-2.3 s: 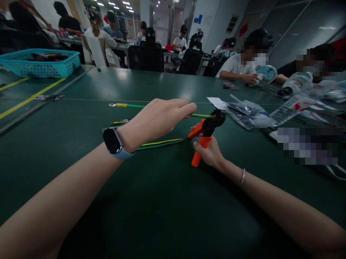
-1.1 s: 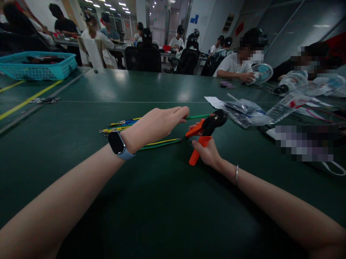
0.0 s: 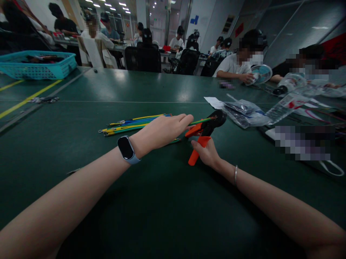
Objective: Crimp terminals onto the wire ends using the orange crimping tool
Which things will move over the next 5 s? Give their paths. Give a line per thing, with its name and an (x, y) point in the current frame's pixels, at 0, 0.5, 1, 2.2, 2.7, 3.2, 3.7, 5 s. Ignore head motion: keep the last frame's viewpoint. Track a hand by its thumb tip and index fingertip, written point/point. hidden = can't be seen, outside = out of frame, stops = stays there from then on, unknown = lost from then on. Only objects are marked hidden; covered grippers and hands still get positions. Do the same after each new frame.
orange crimping tool: (206, 132) (206, 132) (205, 131) (204, 131) (205, 132) (207, 126) (207, 125) (204, 121)
green-yellow wire with ring terminal: (194, 123) (197, 122) (161, 115) (160, 106) (163, 109) (173, 98) (170, 101) (169, 99)
left hand: (186, 129)/(186, 125) (184, 125)/(189, 124) (181, 117)/(187, 119) (180, 112)/(185, 110) (181, 115)/(184, 113) (212, 163)/(195, 128) (207, 160)/(202, 127) unknown
right hand: (190, 140)/(190, 128) (191, 140)/(190, 127) (190, 141)/(191, 128) (189, 144)/(193, 131) (191, 144)/(194, 132) (195, 136)/(198, 128) (195, 137)/(197, 130) (194, 130)/(194, 127)

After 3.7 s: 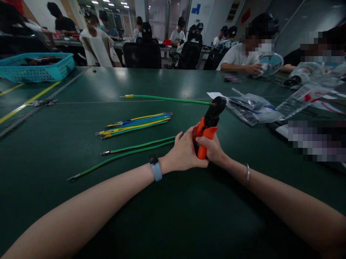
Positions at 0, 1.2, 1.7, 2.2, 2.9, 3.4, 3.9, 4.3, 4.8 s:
orange crimping tool: (209, 125) (205, 120) (217, 113) (213, 115) (207, 114) (205, 115) (202, 115) stops
green-yellow wire with ring terminal: (168, 99) (166, 97) (168, 82) (162, 90) (157, 89) (155, 92) (155, 92) (156, 91) (158, 89)
right hand: (196, 138)/(197, 130) (194, 131)/(195, 127) (200, 129)/(201, 117) (198, 131)/(195, 122) (189, 119)/(191, 117) (191, 121)/(191, 118) (190, 120)/(191, 121) stops

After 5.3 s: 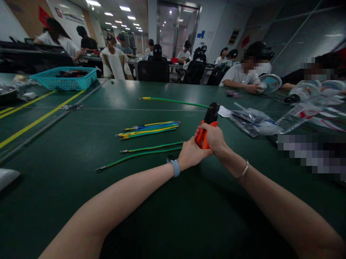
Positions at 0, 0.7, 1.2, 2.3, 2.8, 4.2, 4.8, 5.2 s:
orange crimping tool: (209, 124) (211, 124) (214, 125) (211, 128) (212, 126) (213, 130) stops
green-yellow wire with ring terminal: (174, 101) (175, 103) (191, 108) (179, 116) (177, 119) (169, 133) (192, 141) (193, 142)
left hand: (213, 151)/(204, 144) (219, 155)/(207, 138) (186, 116)/(196, 99) (173, 120)/(175, 116) (170, 122)/(174, 120) (192, 126)/(199, 117) (212, 134)/(216, 129) (215, 135)/(220, 132)
right hand: (198, 127)/(201, 128) (202, 128)/(203, 127) (206, 130)/(205, 130) (203, 130)/(204, 125) (204, 130)/(203, 123) (203, 135)/(203, 126) stops

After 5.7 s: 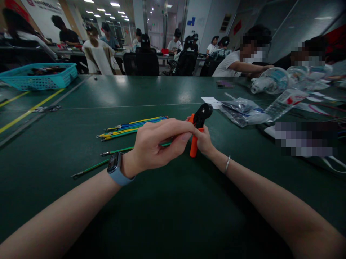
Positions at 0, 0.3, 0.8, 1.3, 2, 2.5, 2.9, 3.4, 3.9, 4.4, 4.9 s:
orange crimping tool: (198, 124) (198, 124) (197, 124) (197, 124) (197, 124) (197, 124) (196, 124) (192, 126) (185, 131) stops
green-yellow wire with ring terminal: (165, 145) (164, 145) hidden hidden hidden (166, 143) (152, 131) (130, 131) stops
left hand: (189, 134)/(197, 135) (190, 136)/(198, 133) (187, 140)/(203, 141) (186, 141)/(194, 151) (189, 141)/(202, 146) (187, 141)/(192, 134) (180, 126)/(184, 121) (170, 117)/(175, 112) (172, 116)/(179, 107) (176, 117)/(181, 108) (176, 118)/(181, 109)
right hand: (189, 127)/(188, 120) (188, 128)/(188, 120) (189, 128)/(187, 120) (188, 127)/(187, 119) (188, 127)/(187, 120) (188, 128)/(187, 120) (188, 129)/(187, 120) (183, 133)/(182, 119) (176, 142)/(173, 136) (174, 142)/(175, 141) (173, 143)/(177, 142)

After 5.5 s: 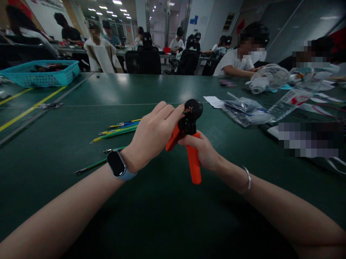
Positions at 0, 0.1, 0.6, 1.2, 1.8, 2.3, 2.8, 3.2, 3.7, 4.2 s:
orange crimping tool: (188, 132) (188, 132) (187, 133) (188, 133) (188, 133) (193, 127) stops
green-yellow wire with ring terminal: (135, 127) (135, 125) (130, 119) (132, 122) (135, 126) (148, 118) (153, 115) (144, 106) (139, 101) (147, 109)
left hand: (179, 117)/(185, 108) (178, 116)/(184, 108) (173, 115)/(183, 111) (174, 115)/(182, 111) (177, 118)/(183, 111) (187, 129)/(190, 119) (172, 112)/(174, 118) (159, 97)/(164, 107) (162, 95)/(165, 105) (167, 106)/(172, 113)
right hand: (178, 141)/(184, 141) (178, 142)/(183, 141) (178, 141)/(174, 134) (179, 140)/(176, 135) (178, 140)/(176, 137) (183, 132)/(182, 133) (186, 129)/(184, 128) stops

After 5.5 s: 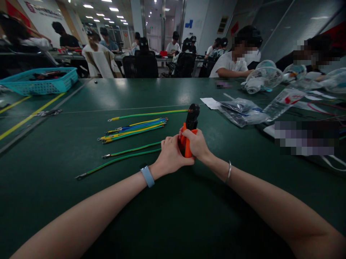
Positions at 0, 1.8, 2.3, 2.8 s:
left hand: (193, 160)/(185, 142) (192, 151)/(182, 141) stops

